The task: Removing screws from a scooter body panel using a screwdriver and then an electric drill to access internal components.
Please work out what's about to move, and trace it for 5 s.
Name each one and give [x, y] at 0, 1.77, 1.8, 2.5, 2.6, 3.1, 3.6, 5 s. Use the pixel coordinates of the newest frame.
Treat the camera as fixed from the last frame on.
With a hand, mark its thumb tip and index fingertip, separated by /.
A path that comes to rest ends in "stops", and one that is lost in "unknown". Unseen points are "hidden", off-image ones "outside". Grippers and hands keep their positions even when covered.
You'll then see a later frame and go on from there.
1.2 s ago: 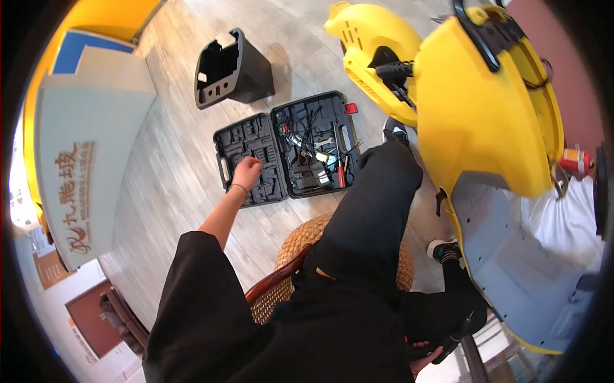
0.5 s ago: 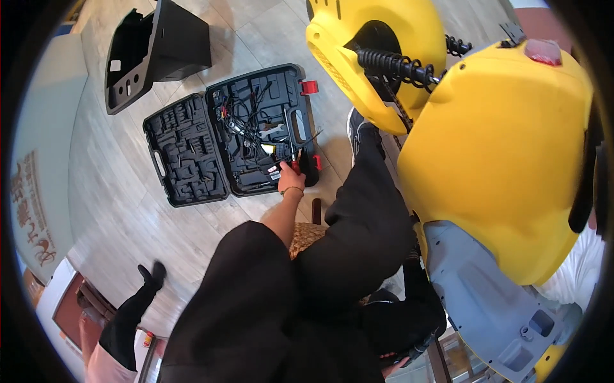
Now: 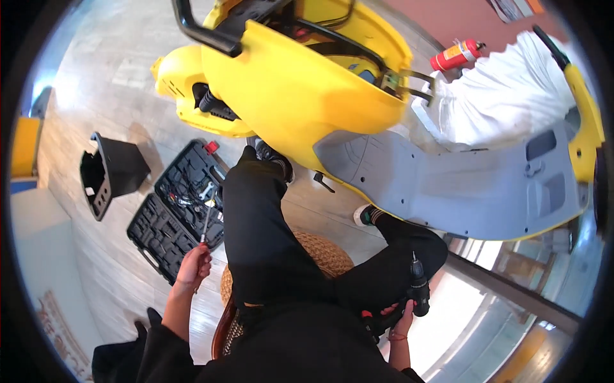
red-handled screwdriver: [203, 238] [396, 265] [396, 264] [461, 273] [459, 288] [414, 288] [371, 236] [408, 272]
black cordless drill: [411, 299] [409, 305] [409, 305] [409, 305] [409, 305] [409, 305] [401, 313] [360, 280]
left hand: [203, 246]/[204, 252] [356, 260]/[356, 264] [357, 259]/[358, 263] [376, 330]/[373, 313] [371, 325]/[371, 309] [376, 275]/[372, 282] [346, 226]/[339, 230] [382, 244]/[383, 252]
right hand: [415, 300]/[397, 306] [349, 286]/[349, 275] [345, 281]/[345, 270] [440, 280]/[437, 279] [430, 298]/[432, 299] [377, 326]/[392, 324] [380, 317]/[382, 318] [401, 292]/[405, 286]

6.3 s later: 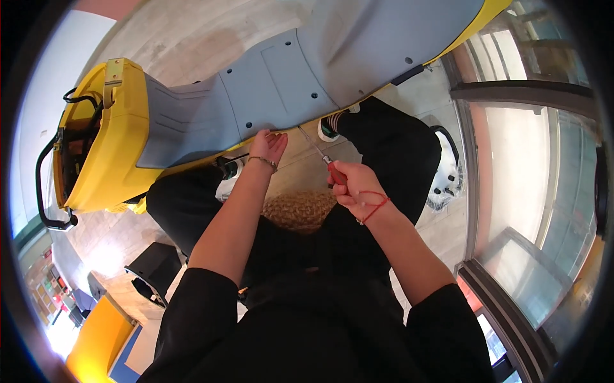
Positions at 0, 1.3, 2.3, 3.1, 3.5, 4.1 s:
red-handled screwdriver: [327, 160] [327, 153] [358, 144] [354, 164] [361, 169] [365, 169]
left hand: [266, 129]/[274, 133] [257, 123]/[266, 128] [266, 132]/[270, 142] [233, 99]/[229, 90] [317, 99]/[315, 96] [316, 98]/[316, 95]
right hand: [337, 163]/[331, 171] [320, 155]/[330, 161] [347, 150]/[361, 157] [341, 172]/[349, 182] [347, 174]/[353, 186] [349, 174]/[355, 186]

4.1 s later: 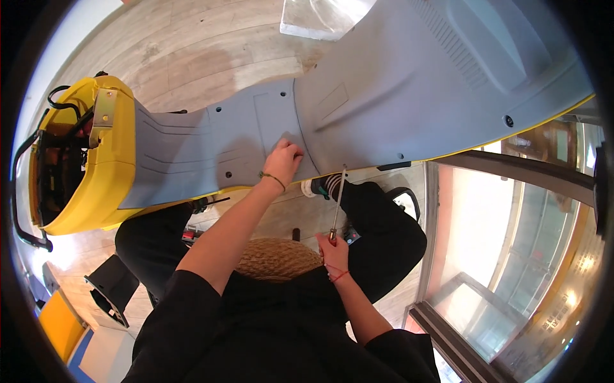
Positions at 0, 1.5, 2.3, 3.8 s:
red-handled screwdriver: [333, 231] [243, 52] [215, 20] [243, 19]
left hand: [298, 157]/[298, 154] [245, 76]/[249, 81] [233, 105]/[227, 104] [236, 104]/[228, 103]
right hand: [318, 234]/[322, 245] [248, 65]/[251, 55] [221, 24]/[219, 22] [252, 22]/[248, 18]

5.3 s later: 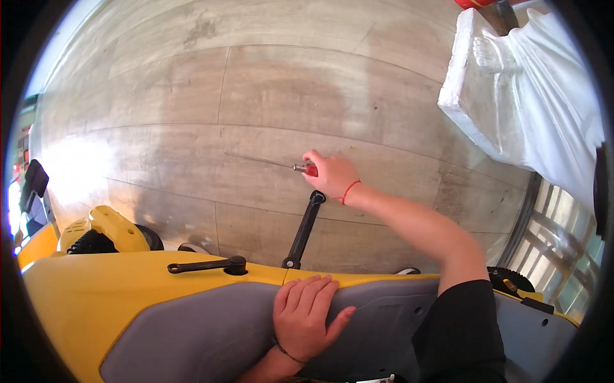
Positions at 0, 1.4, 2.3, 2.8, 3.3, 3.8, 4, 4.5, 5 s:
red-handled screwdriver: [296, 168] [315, 350] [352, 353] [385, 361] [390, 371] outside outside outside outside
gray footboard cover panel: [379, 330] [379, 330] [360, 334] [355, 340] [364, 359] outside outside outside outside
left hand: [351, 306]/[334, 284] [283, 351]/[286, 340] [291, 356]/[303, 344] [304, 351]/[304, 339] [305, 356]/[297, 352] outside outside outside outside
right hand: [305, 172]/[311, 161] [305, 357]/[315, 352] [334, 358]/[343, 353] [377, 360]/[370, 358] [380, 370]/[381, 366] outside outside outside outside

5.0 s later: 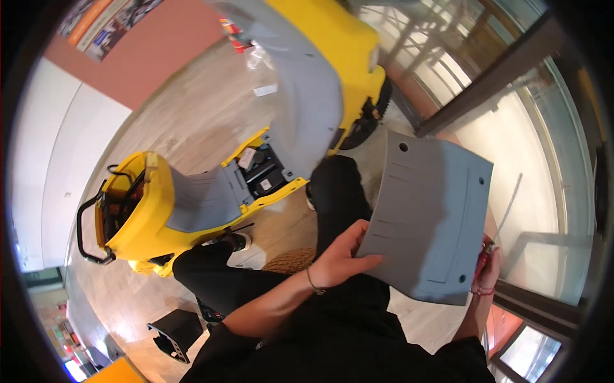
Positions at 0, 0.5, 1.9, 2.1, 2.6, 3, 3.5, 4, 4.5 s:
red-handled screwdriver: [494, 243] [478, 261] [419, 299] [424, 293] [423, 287] [388, 281] [397, 271] [396, 262] [398, 256]
gray footboard cover panel: [429, 216] [459, 237] [425, 281] [430, 275] [439, 272] stops
left hand: [381, 261]/[382, 235] [410, 251]/[414, 232] [327, 193]/[323, 188] [337, 200]/[331, 191] [353, 209]/[349, 201] [300, 215]/[304, 209] [260, 251]/[260, 248] [234, 258]/[236, 256] [232, 249]/[235, 248]
right hand: [498, 246]/[480, 235] [449, 272]/[450, 272] [402, 288]/[400, 288] [410, 285]/[407, 285] [411, 281]/[407, 277] [364, 280]/[365, 281] [377, 267]/[378, 266] [378, 257]/[376, 260] [352, 239]/[355, 240]

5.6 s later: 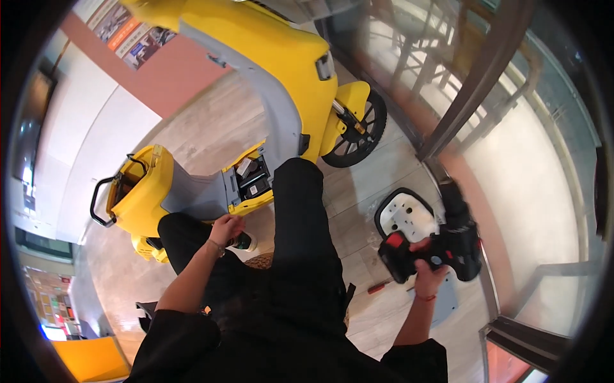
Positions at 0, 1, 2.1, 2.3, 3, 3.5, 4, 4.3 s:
black cordless drill: [443, 247] [309, 226] [244, 250] [239, 245] [273, 177] [287, 172] stops
left hand: [236, 217]/[240, 217] [248, 255]/[254, 252] [251, 287]/[256, 283] [240, 282]/[245, 279] [276, 247]/[281, 244] [276, 256]/[283, 253] [272, 262]/[280, 260] [269, 264]/[278, 261]
right hand: [416, 257]/[426, 245] [285, 227]/[273, 196] [268, 274]/[271, 248] [257, 257]/[262, 240] [278, 192]/[283, 192] [287, 185]/[291, 187] stops

